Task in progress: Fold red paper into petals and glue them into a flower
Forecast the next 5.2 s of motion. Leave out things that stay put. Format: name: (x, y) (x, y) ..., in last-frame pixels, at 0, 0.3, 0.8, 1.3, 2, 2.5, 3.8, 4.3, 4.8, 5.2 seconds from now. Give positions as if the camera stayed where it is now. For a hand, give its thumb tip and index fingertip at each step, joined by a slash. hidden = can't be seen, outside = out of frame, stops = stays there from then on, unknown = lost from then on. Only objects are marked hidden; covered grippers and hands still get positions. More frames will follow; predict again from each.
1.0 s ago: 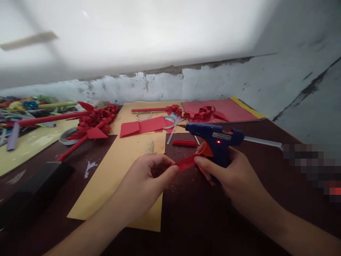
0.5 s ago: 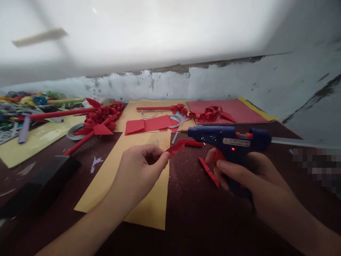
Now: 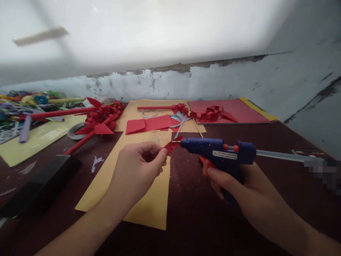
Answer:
blue hot glue gun: (221, 153) (221, 154) (219, 154) (218, 154) (218, 155) (218, 155) hidden (205, 158) (180, 147) (164, 152)
folded red paper petal: (172, 146) (172, 147) (173, 148) (173, 147) (172, 147) (172, 146) (170, 143) (170, 136) (149, 116) (158, 121)
left hand: (169, 150)/(166, 162) (168, 151)/(165, 164) (169, 152)/(166, 165) (169, 152)/(166, 165) (169, 151)/(165, 165) (168, 151)/(165, 164) (166, 149)/(162, 162) (160, 142)/(162, 152) (136, 127)/(141, 137) (147, 133)/(149, 141)
right hand: (205, 162)/(211, 178) (204, 163)/(210, 181) (202, 163)/(216, 189) (202, 162)/(216, 189) (202, 164)/(217, 192) (201, 164)/(221, 195) unknown

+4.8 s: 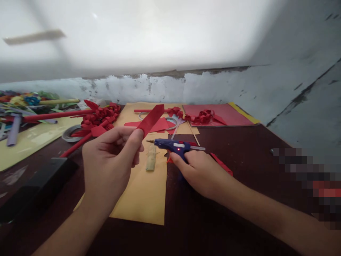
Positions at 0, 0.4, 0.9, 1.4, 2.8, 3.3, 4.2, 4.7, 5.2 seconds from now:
blue hot glue gun: (177, 147) (162, 152) (166, 150) stops
folded red paper petal: (151, 121) (158, 125) (178, 144) (178, 145) (179, 147) (178, 147) (187, 162) stops
folded red paper petal: hidden (208, 169) (208, 169) (203, 164) (220, 155) (211, 159) (205, 155) (203, 156) (207, 154)
left hand: (139, 130)/(144, 139) (148, 135)/(150, 143) (171, 149)/(169, 157) (172, 149)/(169, 156) (176, 148)/(173, 150) (170, 152)/(170, 158) (180, 159)/(189, 159) (188, 166)/(193, 161) (185, 164)/(191, 162)
right hand: (171, 153)/(181, 172) (161, 157)/(166, 166) (203, 165)/(215, 171) (202, 168)/(197, 163) (204, 151)/(198, 154) (203, 152)/(202, 157) (200, 158)/(197, 161) (199, 158)/(198, 161) (198, 156)/(197, 154)

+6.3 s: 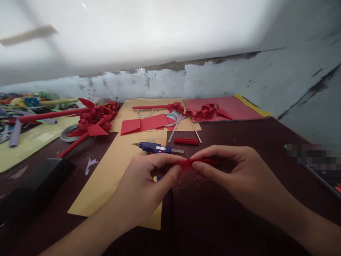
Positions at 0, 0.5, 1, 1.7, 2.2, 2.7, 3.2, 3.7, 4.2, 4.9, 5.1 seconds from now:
folded red paper petal: (184, 165) (183, 167) (180, 169) (184, 168) (187, 169) (192, 167) (187, 162) (188, 165) (189, 170) (183, 172) (182, 173)
folded red paper petal: (192, 163) (192, 164) (195, 169) (198, 168) (200, 169) (196, 167) (191, 162) (190, 165) (192, 169) stops
left hand: (180, 166)/(191, 163) (180, 167)/(190, 165) (180, 170)/(188, 171) (185, 170)/(190, 170) (188, 169)/(196, 170) (185, 171)/(192, 170) (182, 166)/(185, 166) (184, 167)/(185, 169) (187, 172)/(187, 175) (186, 173)/(191, 169) (187, 173)/(191, 169)
right hand: (190, 167)/(189, 160) (191, 169)/(188, 162) (185, 180)/(183, 169) (187, 181)/(191, 170) (188, 177)/(194, 171) (192, 164)/(192, 164) (191, 167)/(191, 166) (192, 169)/(190, 171) (197, 174)/(198, 179) (195, 174)/(203, 169) (190, 177)/(198, 168)

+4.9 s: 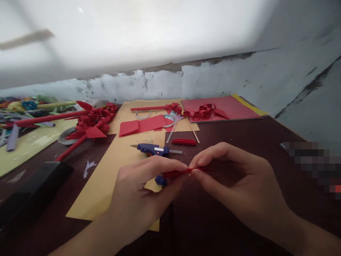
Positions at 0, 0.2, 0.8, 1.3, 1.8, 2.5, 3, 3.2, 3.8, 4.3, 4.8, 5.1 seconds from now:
blue hot glue gun: (157, 151) (157, 151) (157, 151) (157, 151) (157, 151) (157, 151) (157, 151) (157, 151) (152, 153) (153, 143) (187, 124) (201, 131)
folded red paper petal: (178, 173) (178, 174) (177, 174) (178, 176) (178, 178) (176, 169) (180, 167) (174, 153) (131, 219) (131, 231) (146, 168) (147, 142)
folded red paper petal: (189, 171) (187, 171) (192, 168) (192, 171) (192, 173) (190, 168) (183, 167) hidden hidden hidden hidden hidden
left hand: (182, 174)/(186, 169) (183, 174)/(187, 169) (183, 173)/(186, 169) (183, 176)/(189, 172) (182, 178)/(188, 175) (181, 170)/(186, 172) (182, 168)/(183, 166) (168, 155)/(169, 154) (130, 211)/(129, 209) (126, 224)/(126, 218) (142, 163)/(139, 174) (144, 148)/(142, 145)
right hand: (191, 175)/(198, 169) (186, 177)/(193, 168) (187, 180)/(184, 169) (187, 179)/(187, 173) (186, 182)/(188, 177) (186, 178)/(186, 171) (189, 169)/(184, 172) (188, 163)/(184, 153) (151, 172)/(156, 157) (157, 158)/(158, 136) (182, 136)/(195, 129) (194, 138)/(199, 138)

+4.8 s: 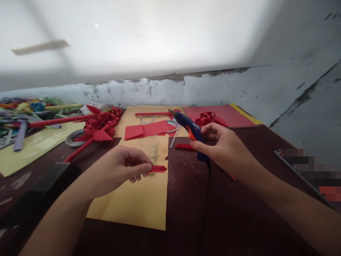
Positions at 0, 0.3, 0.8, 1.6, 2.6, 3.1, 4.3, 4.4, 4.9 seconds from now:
blue hot glue gun: (194, 132) (206, 138) (209, 140) (204, 151) (210, 151) (211, 155) (206, 155) (205, 155) (203, 156)
folded red paper petal: (158, 169) (157, 146) (162, 149) (164, 152) (164, 147) (174, 161) (164, 146) stops
left hand: (155, 165)/(151, 175) (155, 151)/(152, 149) (159, 149)/(156, 153) (161, 151)/(159, 157) (162, 154)/(155, 159) (180, 164)/(180, 162) (172, 153)/(173, 160) (172, 154)/(173, 162) (171, 155)/(172, 163)
right hand: (189, 142)/(200, 136) (201, 144)/(203, 144) (205, 146)/(208, 157) (191, 160)/(208, 178) (197, 159)/(203, 175) (197, 163)/(192, 164) (191, 162)/(204, 182) (190, 163)/(204, 182) (188, 163)/(205, 185)

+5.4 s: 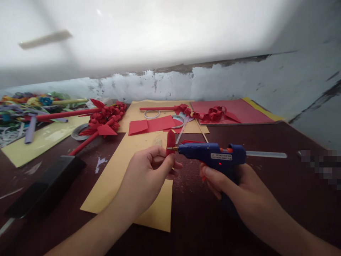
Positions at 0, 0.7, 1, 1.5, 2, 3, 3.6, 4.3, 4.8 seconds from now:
right hand: (200, 162)/(218, 190) (200, 163)/(218, 191) (200, 163)/(217, 189) (200, 163)/(218, 189) (199, 163)/(209, 180) (198, 164)/(190, 157) (198, 164)/(189, 153) (198, 162)/(189, 151) (201, 164)/(192, 156)

